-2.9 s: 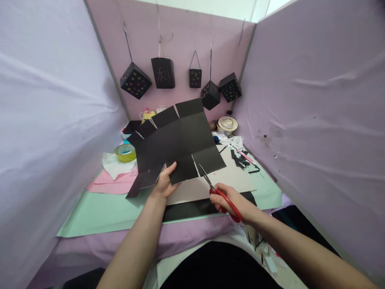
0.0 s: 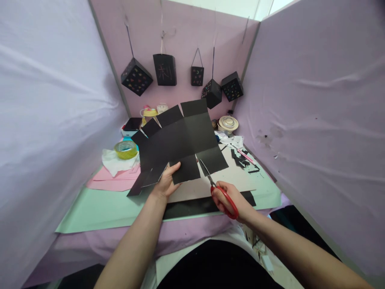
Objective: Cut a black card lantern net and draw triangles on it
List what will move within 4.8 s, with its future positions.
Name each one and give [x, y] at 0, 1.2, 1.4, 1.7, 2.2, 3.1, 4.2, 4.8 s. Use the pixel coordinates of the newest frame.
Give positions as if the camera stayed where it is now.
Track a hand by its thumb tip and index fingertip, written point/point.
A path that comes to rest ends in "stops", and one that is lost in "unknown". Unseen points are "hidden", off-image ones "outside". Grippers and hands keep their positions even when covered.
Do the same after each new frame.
black card lantern net: [176, 147] [176, 146] [178, 147] [179, 147] [180, 148] [182, 177] hidden [184, 178]
red-handled scissors: [215, 188] [215, 188] [215, 188] [216, 187] [216, 185] [224, 205] stops
left hand: [182, 163]/[181, 151] [183, 165]/[183, 152] [184, 165]/[184, 152] [185, 166]/[187, 154] [182, 165]/[185, 159] [210, 178]/[209, 168] unknown
right hand: [209, 188]/[218, 196] [208, 191]/[215, 195] [210, 185]/[213, 196] [209, 188]/[216, 194] [210, 186]/[217, 193] [218, 198]/[226, 217] [221, 197]/[223, 216] [222, 197]/[224, 215]

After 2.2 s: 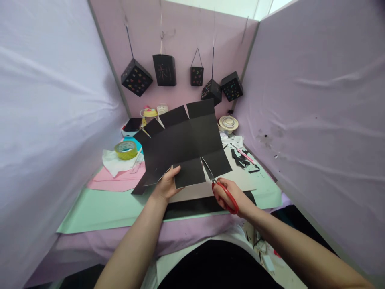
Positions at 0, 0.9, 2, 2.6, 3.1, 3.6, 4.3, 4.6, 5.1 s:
black card lantern net: [180, 148] [183, 177] hidden [184, 178] [184, 178] [185, 175] [187, 170] stops
red-handled scissors: [217, 185] [225, 205] [226, 208] [226, 207] [227, 210] [253, 168] [251, 178] [245, 183] [232, 196]
thin black card sliver: hidden hidden hidden hidden [214, 195] [244, 154] [230, 162] stops
left hand: [183, 165]/[185, 159] [211, 178]/[209, 167] unknown
right hand: [210, 185]/[217, 193] [218, 198]/[226, 216] [222, 197]/[223, 215] [223, 197]/[224, 215] [224, 199]/[227, 218] [251, 158]/[249, 173] [241, 179]/[249, 179] [236, 186]/[244, 186] [229, 204]/[230, 203]

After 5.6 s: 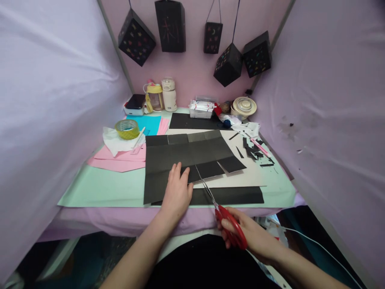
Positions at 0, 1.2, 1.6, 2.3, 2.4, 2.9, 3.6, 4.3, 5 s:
black card lantern net: [189, 159] [192, 165] [188, 165] [185, 167] stops
red-handled scissors: [220, 211] [219, 207] [219, 204] [225, 209] [223, 208] [217, 202] stops
left hand: [189, 182]/[188, 169] [190, 190]/[190, 177] [194, 190]/[191, 176] [193, 191]/[194, 175] [193, 190]/[194, 175] [195, 190]/[194, 175] [195, 190]/[194, 175] [195, 190]/[194, 176] [197, 192]/[196, 178]
right hand: [217, 219]/[219, 223] [216, 211]/[216, 217] [216, 209]/[217, 215] [222, 214]/[223, 221] [220, 214]/[222, 222] [212, 205]/[216, 211] [210, 204]/[216, 211] [209, 207]/[218, 212] [210, 196]/[217, 210]

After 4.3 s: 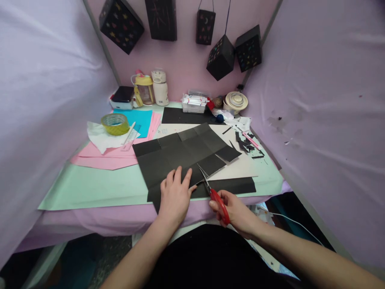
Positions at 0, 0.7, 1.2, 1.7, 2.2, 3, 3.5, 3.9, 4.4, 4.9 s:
red-handled scissors: [213, 193] [214, 193] [214, 193] [214, 192] [214, 192] [214, 191] [215, 191] [215, 191] [224, 208] [238, 189]
left hand: [192, 184]/[190, 170] [193, 186]/[192, 172] [192, 186]/[193, 170] [192, 188]/[194, 174] [193, 188]/[195, 174] [194, 190]/[196, 176] [194, 191]/[196, 176] [194, 191]/[196, 176] [192, 190]/[193, 174] [187, 178]/[188, 173]
right hand: [207, 199]/[215, 203] [207, 188]/[214, 202] [205, 190]/[216, 200] [206, 186]/[214, 203] [204, 188]/[215, 201] [206, 184]/[213, 201] [206, 184]/[214, 202] [205, 182]/[215, 203] [215, 203]/[228, 223] [228, 197]/[236, 189]

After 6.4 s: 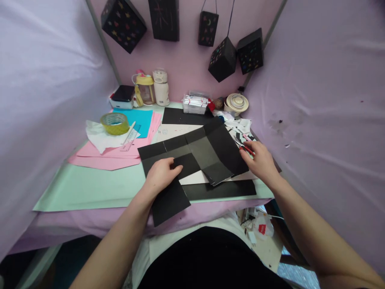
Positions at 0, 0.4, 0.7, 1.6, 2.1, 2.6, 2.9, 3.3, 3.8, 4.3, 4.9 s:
red-handled scissors: [245, 149] [245, 149] [245, 149] [245, 149] [245, 149] [245, 149] [245, 149] [243, 147] [269, 146] [234, 175] [221, 196]
thin black card sliver: hidden hidden hidden [203, 174] [204, 174] [263, 135] [260, 141] hidden hidden hidden hidden
left hand: [180, 166]/[173, 172] [180, 166]/[176, 170] [180, 166]/[175, 171] [192, 169]/[202, 164] [189, 166]/[201, 163] [192, 161]/[200, 158] [191, 159]/[198, 158] [180, 147]/[181, 139] [176, 164]/[176, 164] [171, 179]/[180, 174] [206, 172]/[202, 168]
right hand: [240, 150]/[240, 144] [217, 186]/[211, 168] [208, 182]/[200, 178] [208, 183]/[202, 180] [205, 186]/[201, 186] [269, 142]/[264, 135] [261, 143]/[260, 143] [240, 152]/[247, 154] [265, 152]/[272, 148] [238, 165]/[223, 184] [210, 203]/[215, 197]

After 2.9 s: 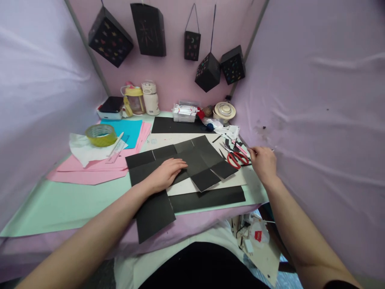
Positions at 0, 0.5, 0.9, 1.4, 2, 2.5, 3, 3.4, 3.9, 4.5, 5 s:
red-handled scissors: [234, 157] [230, 156] [250, 155] [212, 188] [201, 209] [203, 216] [216, 197] [216, 199] [210, 209] [211, 212] [206, 224]
thin black card sliver: hidden hidden hidden hidden hidden [185, 184] [183, 178] [226, 117] hidden hidden hidden
left hand: [180, 170]/[188, 168] [166, 158]/[169, 150] [163, 176]/[164, 176] [159, 192]/[169, 186] [190, 184]/[187, 180] [183, 185]/[187, 190] [174, 182]/[177, 186] [226, 118]/[221, 128] [247, 140]/[248, 141] [228, 131]/[229, 127] [168, 184]/[168, 174]
right hand: [248, 150]/[247, 150] [229, 159]/[236, 162] [251, 160]/[258, 155] [223, 175]/[210, 195] [195, 216]/[201, 210] [202, 218]/[200, 220] [216, 196]/[206, 199] [216, 194]/[205, 203] [208, 210]/[200, 217] [207, 212]/[201, 220] [204, 222]/[206, 236]

